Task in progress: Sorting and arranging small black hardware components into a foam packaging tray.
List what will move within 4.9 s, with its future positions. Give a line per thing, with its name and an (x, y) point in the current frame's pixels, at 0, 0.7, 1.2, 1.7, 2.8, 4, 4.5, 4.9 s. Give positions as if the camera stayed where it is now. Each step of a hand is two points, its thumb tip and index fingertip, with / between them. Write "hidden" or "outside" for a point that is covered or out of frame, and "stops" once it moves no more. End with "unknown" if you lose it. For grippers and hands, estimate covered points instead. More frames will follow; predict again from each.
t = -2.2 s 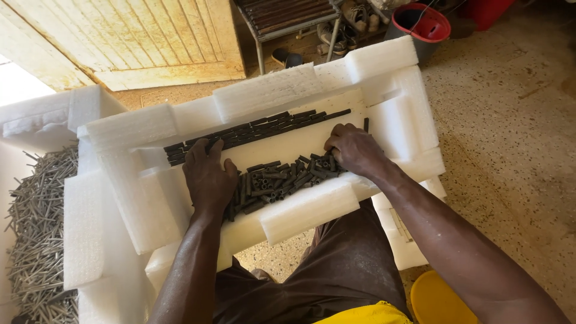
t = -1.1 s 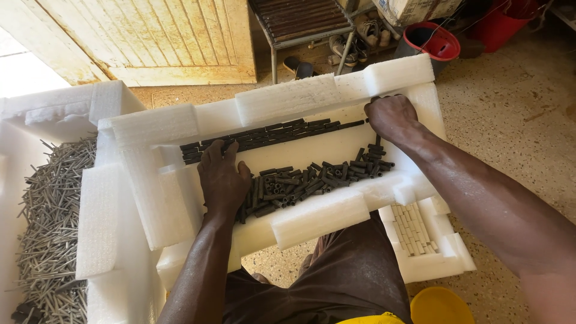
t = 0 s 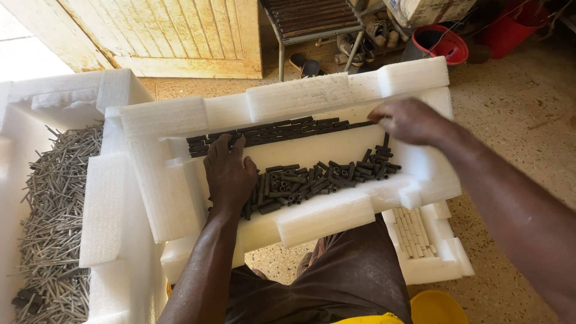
right hand: (384, 121)/(371, 118) (366, 165)/(360, 159) (362, 123)/(357, 117) (365, 125)/(355, 119) (374, 119)/(368, 116) (382, 146)/(378, 145) (387, 115)/(380, 112) (341, 118)/(337, 115)

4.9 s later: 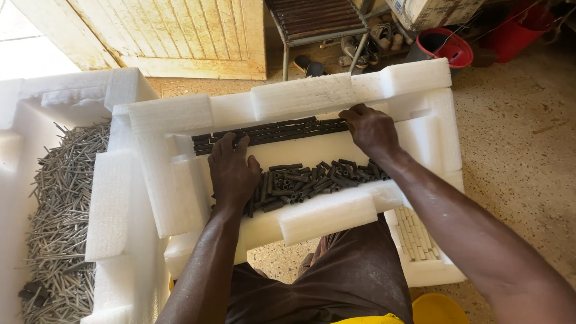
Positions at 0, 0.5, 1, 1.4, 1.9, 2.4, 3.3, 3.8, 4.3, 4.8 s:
small black tube: hidden hidden hidden hidden hidden hidden hidden (340, 153) (359, 148) (350, 160)
right hand: (346, 120)/(342, 117) (324, 120)/(324, 118) (325, 129)/(318, 124) (323, 132)/(313, 125) (316, 132)/(305, 123) (328, 127)/(321, 122) (333, 161)/(327, 156) (335, 157)/(334, 150) (365, 146)/(361, 141) (354, 165)/(347, 160)

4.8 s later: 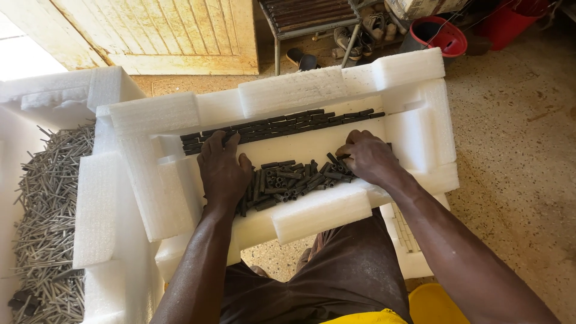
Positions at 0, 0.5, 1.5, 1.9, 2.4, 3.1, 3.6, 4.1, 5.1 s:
small black tube: (343, 156) (360, 134) hidden hidden hidden hidden hidden hidden hidden
left hand: (242, 156)/(238, 136) (243, 156)/(239, 136) (244, 158)/(240, 138) (244, 157)/(239, 138) (244, 158)/(239, 137) (244, 157)/(239, 137) (241, 156)/(239, 141) (348, 129)/(352, 119) (371, 119)/(374, 117)
right hand: (347, 161)/(340, 155) (359, 140)/(357, 136) (382, 110)/(385, 116) (382, 109)/(383, 113) (380, 108)/(381, 113) (373, 143)/(369, 144) (409, 97)/(449, 84) (406, 89)/(444, 84) (404, 96)/(436, 85)

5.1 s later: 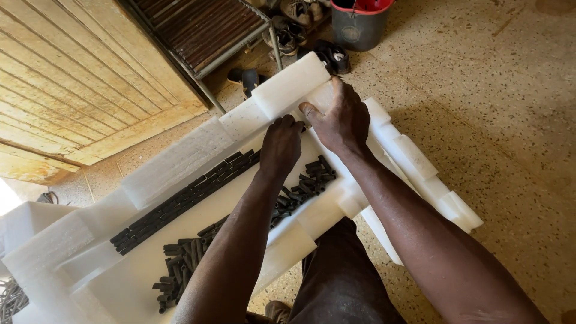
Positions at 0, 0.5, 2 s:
left hand: (296, 133)/(298, 129) (278, 135)/(292, 122) (232, 209)/(234, 199)
right hand: (304, 108)/(333, 81) (303, 106)/(335, 78) (286, 143)/(275, 137)

